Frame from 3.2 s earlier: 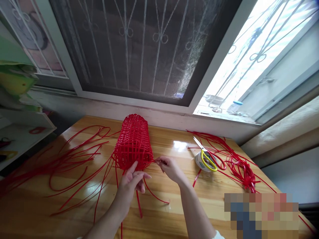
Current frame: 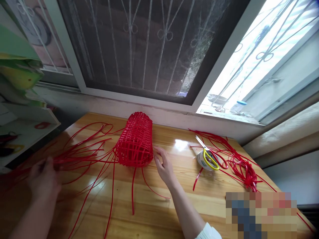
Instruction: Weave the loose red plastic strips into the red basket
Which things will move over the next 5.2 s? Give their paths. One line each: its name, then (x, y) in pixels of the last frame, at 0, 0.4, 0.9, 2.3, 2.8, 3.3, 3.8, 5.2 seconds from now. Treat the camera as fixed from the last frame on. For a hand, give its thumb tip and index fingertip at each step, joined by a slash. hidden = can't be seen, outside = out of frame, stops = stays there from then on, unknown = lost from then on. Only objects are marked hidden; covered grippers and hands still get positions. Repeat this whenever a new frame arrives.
red woven basket: (135, 140) (136, 140) (148, 145) (148, 145) (148, 145) (146, 144) (146, 144) (144, 143)
long red plastic strip: (82, 161) (91, 153) (135, 202) (148, 184) (148, 194) (160, 201) (158, 210) (146, 206)
left hand: (54, 151)/(50, 160) (82, 146)/(77, 148) (132, 188)/(134, 193) (147, 174)/(147, 175) (143, 174)/(149, 173) (143, 170)/(145, 158) (148, 167)/(146, 158) (142, 164)/(143, 159)
right hand: (156, 156)/(153, 147) (143, 167)/(142, 155) (139, 208)/(130, 189) (175, 166)/(177, 159) (150, 200)/(149, 192) (156, 183)/(156, 184) (157, 177)/(161, 184) (152, 172)/(150, 177)

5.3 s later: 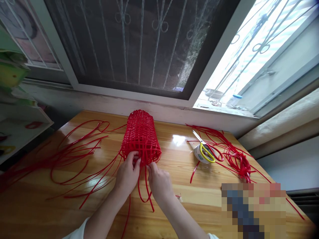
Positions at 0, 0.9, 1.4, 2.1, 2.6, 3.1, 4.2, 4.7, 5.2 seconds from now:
long red plastic strip: (145, 200) (142, 200) (140, 200) (143, 184) (142, 197) (149, 193) (91, 159) (103, 178) (114, 193)
left hand: (139, 159)/(140, 155) (141, 164)/(143, 160) (141, 164)/(142, 156) (142, 160)/(141, 153) (144, 162)/(147, 153) (147, 153)/(146, 156) (78, 160)/(72, 163) unknown
right hand: (150, 167)/(148, 172) (154, 176)/(148, 169) (149, 173)/(147, 171) (150, 167)/(147, 169) (152, 166)/(148, 169) (153, 161)/(152, 162) (154, 154)/(157, 142) (155, 153)/(158, 142) (158, 154)/(160, 142)

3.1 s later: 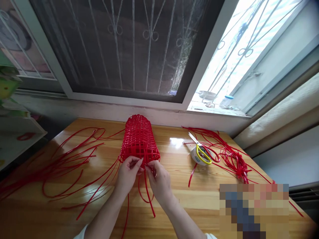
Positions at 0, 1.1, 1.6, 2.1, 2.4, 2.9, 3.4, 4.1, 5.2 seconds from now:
long red plastic strip: (146, 200) (83, 170) (97, 188) (109, 204) hidden hidden hidden hidden hidden
left hand: (143, 158)/(141, 162) (69, 171)/(63, 175) unknown
right hand: (149, 167)/(148, 168) (150, 159)/(152, 147) (151, 158)/(154, 146) (154, 159)/(155, 147) (154, 164)/(150, 156) (144, 172)/(137, 169) (144, 171)/(142, 168) (153, 169)/(152, 165) (154, 161)/(157, 158)

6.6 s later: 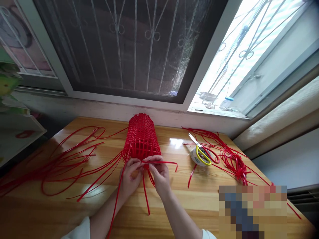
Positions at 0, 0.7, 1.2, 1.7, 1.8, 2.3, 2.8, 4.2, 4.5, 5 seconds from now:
red woven basket: (142, 141) (141, 139) (139, 138) (139, 137) (140, 138) (139, 138) (139, 137) (139, 135) (140, 134) (143, 133)
left hand: (141, 167)/(145, 164) (136, 162)/(137, 161) (131, 160)/(134, 158) (131, 168)/(132, 157) (131, 169)/(131, 158) (131, 158)/(129, 160) (130, 162)/(136, 158) (127, 156)/(124, 153) (130, 158)/(127, 149) (136, 154)/(138, 150)
right hand: (150, 164)/(150, 161) (143, 166)/(140, 162) (144, 158)/(140, 157) (138, 161)/(136, 157) (139, 160)/(136, 157) (141, 160)/(136, 157) (141, 157)/(138, 158) (135, 159)/(133, 155) (137, 156)/(136, 154) (146, 153)/(143, 152)

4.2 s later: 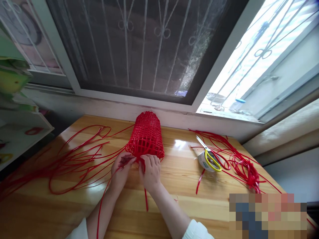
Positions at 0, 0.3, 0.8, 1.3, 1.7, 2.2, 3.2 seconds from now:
red woven basket: (147, 137) (148, 136) (150, 134) (155, 140) (155, 140) (166, 142) (170, 178)
left hand: (134, 159)/(130, 154) (136, 160)/(134, 151) (143, 156)/(144, 152) (150, 164)/(156, 146) (146, 161)/(154, 146) (177, 139)/(181, 128) (183, 156)/(181, 157)
right hand: (142, 161)/(140, 158) (144, 158)/(143, 156) (153, 156)/(150, 154) (166, 151)/(163, 155) (167, 150)/(164, 156) (176, 119)/(175, 121) (173, 128)/(172, 134)

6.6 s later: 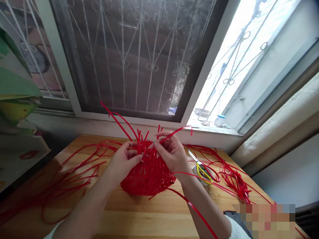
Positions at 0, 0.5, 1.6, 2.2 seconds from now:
red woven basket: (148, 170) (146, 168) (147, 167) (162, 179)
left hand: (146, 155)/(140, 145) (148, 154)/(137, 142) (145, 152)/(137, 142) (157, 169)/(146, 157)
right hand: (154, 143)/(157, 135) (150, 145)/(151, 147) (159, 145)/(162, 132) (237, 137)/(227, 133)

